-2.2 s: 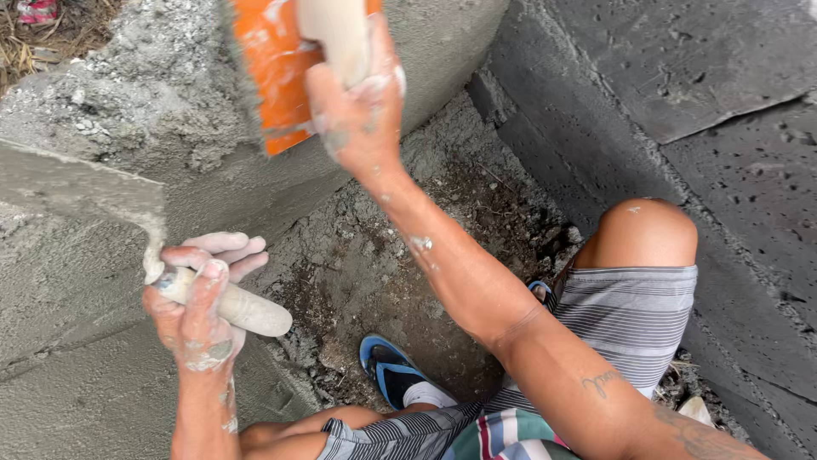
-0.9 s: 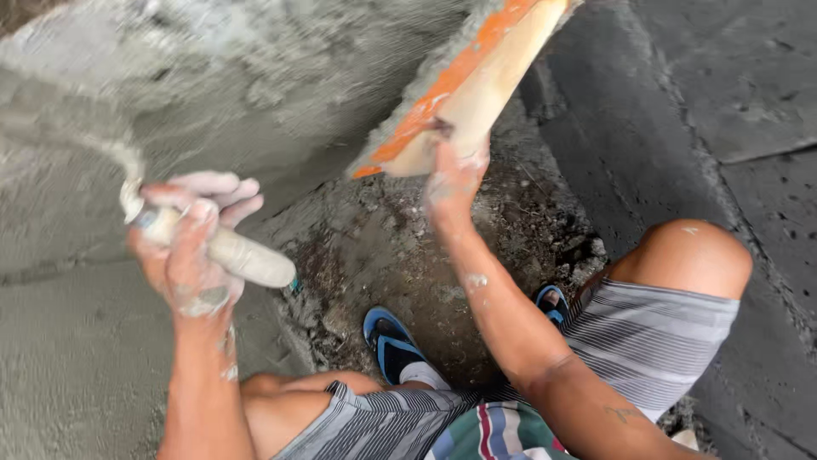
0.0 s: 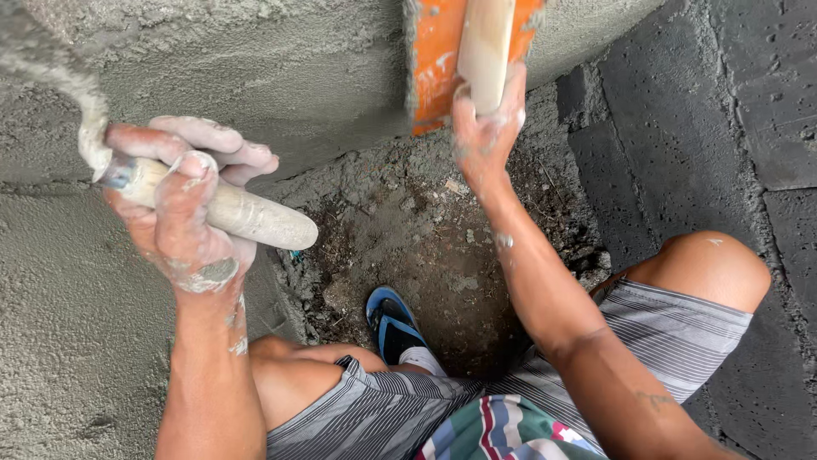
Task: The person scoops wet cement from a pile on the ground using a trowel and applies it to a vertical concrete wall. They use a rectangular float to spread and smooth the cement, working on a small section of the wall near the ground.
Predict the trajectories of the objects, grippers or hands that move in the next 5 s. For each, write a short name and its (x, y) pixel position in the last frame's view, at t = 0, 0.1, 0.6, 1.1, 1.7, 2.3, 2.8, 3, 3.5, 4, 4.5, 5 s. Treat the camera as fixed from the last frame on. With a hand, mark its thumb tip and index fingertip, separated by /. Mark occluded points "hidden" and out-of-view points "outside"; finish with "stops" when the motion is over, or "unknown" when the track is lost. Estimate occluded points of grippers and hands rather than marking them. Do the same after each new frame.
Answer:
pointed metal trowel with wooden handle: (87, 109) (101, 99) (63, 136) (38, 126) (106, 183) (213, 91) (350, 134) (391, 214) (456, 180) (473, 173) (483, 165) (325, 140)
orange rectangular plastering float: (470, 38) (441, 29) (379, 77) (300, 49) (593, 57) (482, 34) (590, 107) (633, 154) (652, 216) (604, 234) (547, 189) (559, 96)
left hand: (199, 158)/(183, 156) (205, 152)/(193, 155) (189, 164)/(175, 160) (161, 173)/(156, 179) (173, 175)/(168, 182) (286, 138)/(278, 149) (353, 213)/(346, 207) (364, 251)/(355, 237) (445, 195)/(434, 192) (454, 203)/(441, 196) (421, 216)/(439, 186) (299, 245)/(283, 206)
right hand: (465, 89)/(480, 75) (447, 83)/(462, 67) (404, 148)/(415, 122) (315, 124)/(330, 101) (580, 82)/(600, 60) (499, 104)/(511, 77) (620, 106)/(647, 80) (631, 175)/(661, 149) (633, 250)/(643, 240) (584, 251)/(592, 243) (530, 198)/(510, 186) (582, 82)/(575, 70)

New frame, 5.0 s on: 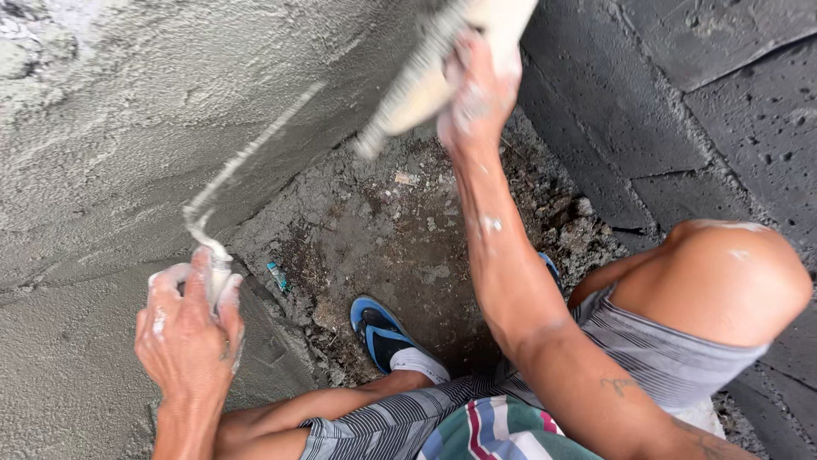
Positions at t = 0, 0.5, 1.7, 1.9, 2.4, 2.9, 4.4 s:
pointed metal trowel with wooden handle: (223, 179) (141, 181) (12, 233) (5, 227) outside (4, 227) outside
orange rectangular plastering float: (447, 57) outside (312, 1) outside (124, 46) outside outside
left hand: (231, 285)/(201, 254) (190, 283)/(145, 258) (89, 325)/(60, 304) (84, 311)/(51, 293) (60, 298)/(1, 284) (78, 297)/(34, 278) (72, 264)/(36, 243)
right hand: (459, 36)/(456, 24) outside (339, 2)/outside (313, 7)/outside (217, 129)/(244, 91) outside (334, 9)/outside

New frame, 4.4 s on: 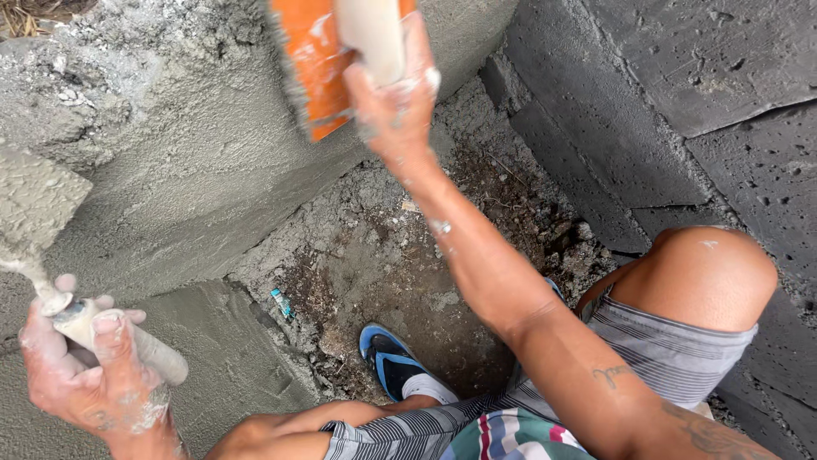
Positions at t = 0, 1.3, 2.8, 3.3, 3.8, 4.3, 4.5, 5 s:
pointed metal trowel with wooden handle: (32, 249) outside outside outside (108, 338) (26, 324) outside (83, 72)
orange rectangular plastering float: (342, 45) (255, 133) (143, 287) (417, 207) (433, 175) (377, 158) (321, 162) (410, 190)
left hand: (105, 315)/(62, 292) (28, 423)/outside outside (72, 415)/outside (141, 343)/(80, 322) (70, 319)/(8, 296) (6, 297)/outside (133, 206)/(106, 129)
right hand: (359, 62)/(373, 30) (270, 164)/(281, 137) (216, 293)/(205, 277) (418, 241)/(426, 226) (425, 180)/(427, 160) (362, 169)/(388, 150) (304, 190)/(335, 176) (438, 231)/(443, 198)

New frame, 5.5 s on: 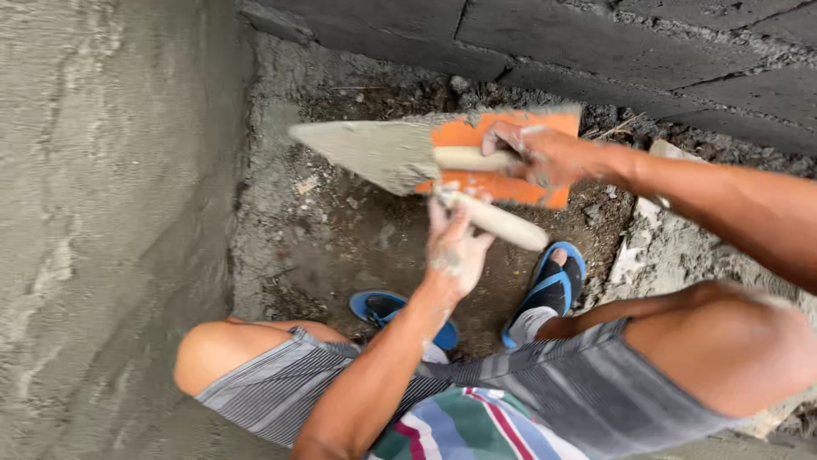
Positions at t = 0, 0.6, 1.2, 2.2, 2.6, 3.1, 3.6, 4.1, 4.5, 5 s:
pointed metal trowel with wooden handle: (402, 166) (474, 154) (669, 348) (680, 332) (755, 451) (552, 249) (470, 278) (611, 409) (557, 285) (321, 129)
orange rectangular plastering float: (492, 157) (521, 200) (477, 149) (430, 144) (373, 234) (76, 337) (159, 354) (333, 326) (359, 315) (34, 157)
left hand: (461, 207)/(451, 186) (510, 198)/(504, 190) (479, 182)/(466, 145) (415, 156)/(420, 124) (354, 260)/(364, 207) (47, 372)/(84, 330) (139, 395)/(161, 366) (333, 384)/(337, 328) (354, 347)/(339, 307) (108, 247)/(50, 218)
right hand: (498, 171)/(490, 154) (541, 222)/(531, 195) (636, 379)/(635, 378) (625, 343)/(611, 339) (739, 437)/(718, 427) (469, 258)/(462, 265) (417, 293)/(426, 299) (571, 438)/(572, 439) (563, 370)/(562, 353) (329, 151)/(323, 160)

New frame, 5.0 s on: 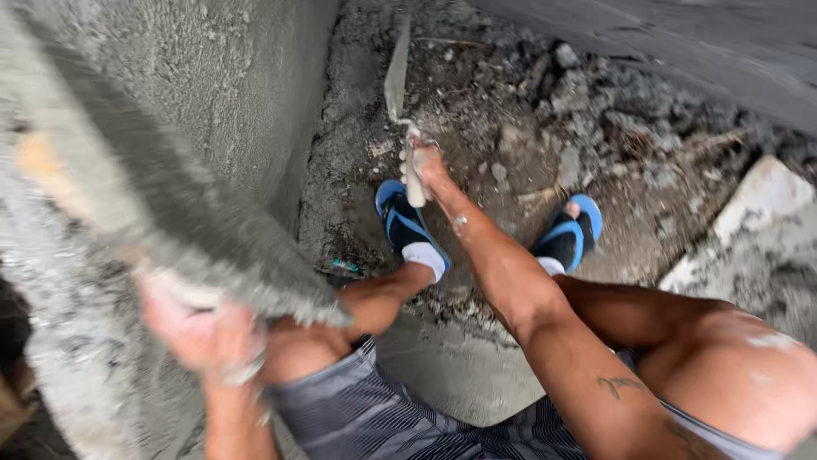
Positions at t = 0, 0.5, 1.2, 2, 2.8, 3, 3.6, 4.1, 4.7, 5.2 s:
pointed metal trowel with wooden handle: (400, 96) (378, 64) (336, 57) (346, 77) (345, 75) (324, 57) (324, 59) (456, 115) (693, 375) (795, 432)
orange rectangular plastering float: (160, 192) (196, 321) (207, 365) (211, 361) (217, 369) (216, 372) (210, 368) (371, 159) (595, 187) (691, 264)
left hand: (237, 289)/(177, 245) (425, 227)/(403, 216) (428, 235)/(411, 224) (431, 237)/(417, 223) (430, 241)/(418, 225) (430, 241)/(419, 225) (429, 244)/(420, 224) (373, 223)/(374, 183) (584, 184)/(613, 165) (672, 273)/(699, 249)
right hand: (406, 123)/(397, 130) (378, 80)/(371, 95) (340, 73)/(336, 82) (351, 102)/(346, 112) (347, 99)/(343, 110) (331, 79)/(325, 94) (332, 87)/(326, 102) (529, 159)/(536, 135) (641, 385)/(639, 391) (761, 434)/(766, 444)

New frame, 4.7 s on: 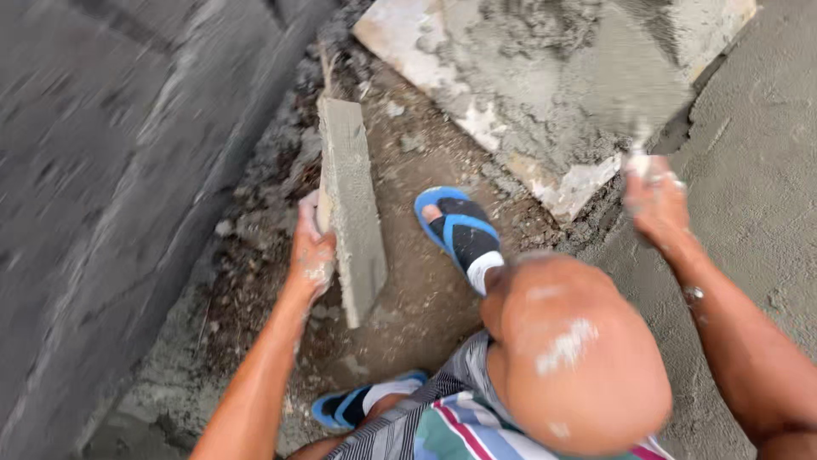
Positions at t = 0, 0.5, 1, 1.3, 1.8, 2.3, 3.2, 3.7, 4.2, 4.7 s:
pointed metal trowel with wooden handle: (634, 96) outside (591, 4) (578, 67) (390, 119) (159, 354) (219, 205) (204, 176) (191, 186) (153, 153)
orange rectangular plastering float: (349, 211) (477, 89) (505, 77) (515, 102) (381, 161) (266, 279) (158, 323) (132, 323) (108, 323) (61, 310)
left hand: (340, 225)/(328, 192) (483, 114)/(461, 80) (521, 86)/(480, 73) (525, 128)/(500, 90) (403, 158)/(394, 146) (268, 273)/(264, 258) (160, 321)/(165, 327) (139, 324)/(147, 348) (121, 319)/(124, 358) (109, 295)/(90, 347)
right hand: (631, 166)/(645, 163) (737, 36)/(761, 25) (618, 47)/(629, 52) (600, 125)/(610, 107) (475, 155)/(465, 121) (257, 336)/(231, 310) (319, 228)/(314, 191) (317, 200)/(319, 166) (306, 199)/(310, 176) (299, 159)/(306, 143)

